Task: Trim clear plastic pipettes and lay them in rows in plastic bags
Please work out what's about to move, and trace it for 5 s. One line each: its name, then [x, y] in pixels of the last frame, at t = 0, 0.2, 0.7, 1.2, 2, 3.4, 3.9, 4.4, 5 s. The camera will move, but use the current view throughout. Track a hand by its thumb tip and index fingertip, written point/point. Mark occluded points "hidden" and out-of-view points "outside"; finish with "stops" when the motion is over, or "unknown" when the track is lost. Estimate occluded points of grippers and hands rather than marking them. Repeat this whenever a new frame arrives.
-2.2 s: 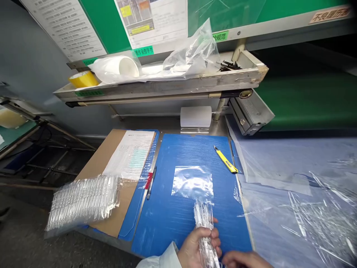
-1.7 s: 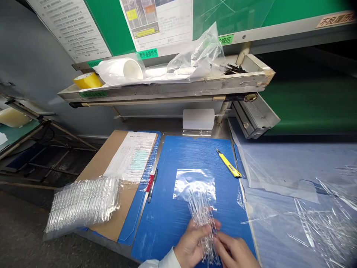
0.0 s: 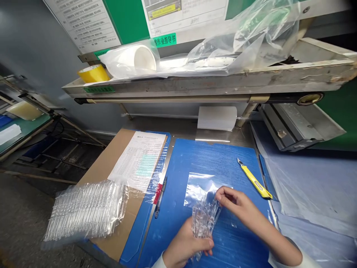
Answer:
bundle of clear plastic pipettes: [202, 225] [196, 224] [174, 194] [181, 194] [182, 194] [176, 192] [191, 198] [190, 199] [176, 188]
single clear plastic pipette: [214, 214] [215, 212] [211, 206] [210, 206] hidden hidden hidden hidden hidden
single clear plastic pipette: hidden hidden hidden hidden hidden hidden hidden [213, 209] [210, 194]
left hand: [217, 245]/[210, 226] [212, 233]/[204, 218] [186, 194]/[183, 194] [194, 198]/[189, 195] [196, 197]/[190, 193] [187, 191]/[183, 188] [204, 206]/[198, 202] [204, 206]/[197, 202] [187, 187]/[184, 186]
right hand: [213, 195]/[216, 203] [216, 196]/[221, 204] [235, 216]/[229, 214] [230, 212]/[226, 209] [233, 209]/[227, 208] [229, 204]/[226, 204] [228, 201]/[222, 192] [228, 204]/[226, 208] [228, 200]/[225, 199]

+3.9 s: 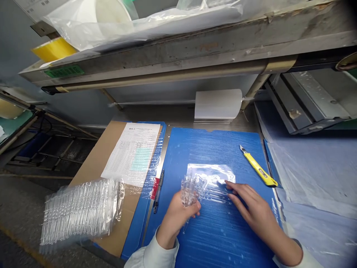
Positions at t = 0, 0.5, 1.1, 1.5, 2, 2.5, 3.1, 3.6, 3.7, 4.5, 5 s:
bundle of clear plastic pipettes: [190, 194] [189, 195] [174, 184] [187, 187] [183, 185] [180, 191] [193, 189] [185, 189] [183, 185] [197, 190] [176, 178]
single clear plastic pipette: hidden [214, 204] [211, 187] hidden hidden hidden hidden hidden hidden hidden hidden
left hand: [204, 203]/[198, 197] [204, 202]/[197, 198] [186, 182]/[182, 181] [198, 192]/[195, 191] [198, 188]/[193, 186] [190, 184]/[186, 183] [208, 195]/[202, 194] [199, 193]/[195, 194] [195, 186]/[192, 188] [214, 197]/[207, 195] [188, 178]/[185, 178]
right hand: [231, 195]/[224, 184] [231, 198]/[229, 201] [230, 192]/[227, 191] [229, 191]/[224, 181] [231, 195]/[227, 195] [229, 190]/[225, 190] [227, 189]/[220, 179] [233, 191]/[228, 191] [233, 190]/[228, 188] [216, 183]/[215, 186] [230, 181]/[227, 181]

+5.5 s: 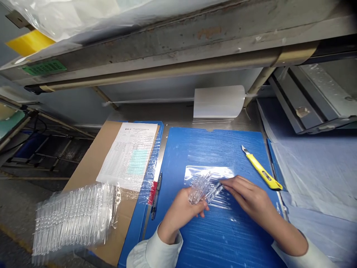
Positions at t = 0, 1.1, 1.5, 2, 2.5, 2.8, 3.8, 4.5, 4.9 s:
bundle of clear plastic pipettes: [199, 191] [191, 186] [175, 180] [194, 188] [190, 188] [186, 182] [200, 187] [174, 175] [180, 177]
left hand: [210, 204]/[207, 203] [205, 194]/[199, 194] [189, 179]/[186, 176] [208, 193]/[202, 188] [207, 195]/[201, 191] [200, 193]/[195, 190] [215, 193]/[208, 190] [182, 172]/[183, 174] [189, 176]/[189, 179]
right hand: [227, 187]/[219, 184] [227, 181]/[222, 174] [233, 181]/[227, 180] [227, 177]/[223, 168] [228, 186]/[222, 187] [234, 188]/[228, 188] [211, 177]/[214, 182] [233, 171]/[230, 170] [228, 167]/[225, 167]

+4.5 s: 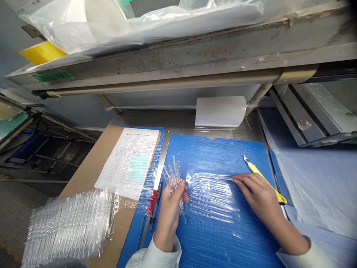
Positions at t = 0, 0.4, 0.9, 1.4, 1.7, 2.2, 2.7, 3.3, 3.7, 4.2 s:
bundle of clear plastic pipettes: [175, 185] [181, 187] [200, 194] [175, 194] [177, 195] [176, 193] [176, 194] [175, 192] [177, 191] [193, 184]
left hand: [183, 182]/[184, 184] [191, 187]/[190, 190] [208, 199]/[207, 203] [187, 190]/[185, 189] [190, 192]/[186, 189] [189, 192]/[185, 189] [190, 191]/[185, 189] [190, 192]/[184, 189] [192, 193]/[187, 192] [202, 194]/[200, 192]
right hand: [236, 182]/[232, 181] [230, 178]/[227, 177] [229, 190]/[222, 187] [231, 232]/[220, 222] [231, 224]/[220, 213] [233, 214]/[224, 205] [233, 204]/[225, 196] [231, 193]/[224, 187] [231, 187]/[225, 179] [230, 190]/[223, 191]

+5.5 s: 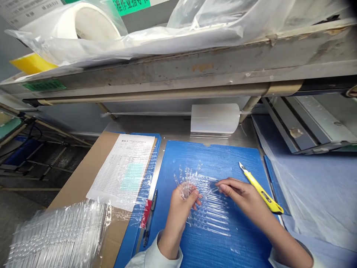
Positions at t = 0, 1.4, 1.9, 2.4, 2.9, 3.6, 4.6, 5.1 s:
bundle of clear plastic pipettes: [187, 189] [203, 249] [203, 247] outside outside outside outside outside
clear plastic bag film: [209, 204] [210, 206] [210, 207] [209, 215] [213, 218] stops
left hand: [201, 189]/[196, 190] [179, 248]/[198, 240] [179, 243]/[197, 238] [189, 257]/[204, 256] outside outside outside outside/[213, 267]
right hand: [221, 185]/[217, 190] [227, 260]/[221, 231] [236, 244]/[228, 227] [215, 224]/[216, 225] [232, 231]/[232, 232] [240, 234]/[238, 234] [235, 233]/[232, 232] [235, 226]/[235, 225]

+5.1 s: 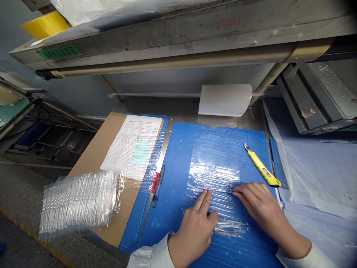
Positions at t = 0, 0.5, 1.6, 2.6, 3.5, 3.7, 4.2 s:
bundle of clear plastic pipettes: [220, 227] [220, 227] [184, 237] [180, 255] [180, 242] [196, 235] [191, 203]
clear plastic bag film: [214, 188] [214, 189] [212, 189] [211, 218] [212, 204] stops
left hand: [201, 225]/[213, 223] [201, 225]/[213, 223] [200, 231]/[198, 226] [191, 267]/[186, 266] [191, 253]/[186, 256] [206, 246]/[200, 250] [204, 206]/[201, 208]
right hand: [235, 193]/[235, 193] [232, 195]/[231, 196] [248, 238]/[241, 238] outside outside/[209, 260] [235, 247]/[225, 227] [233, 212]/[229, 212]

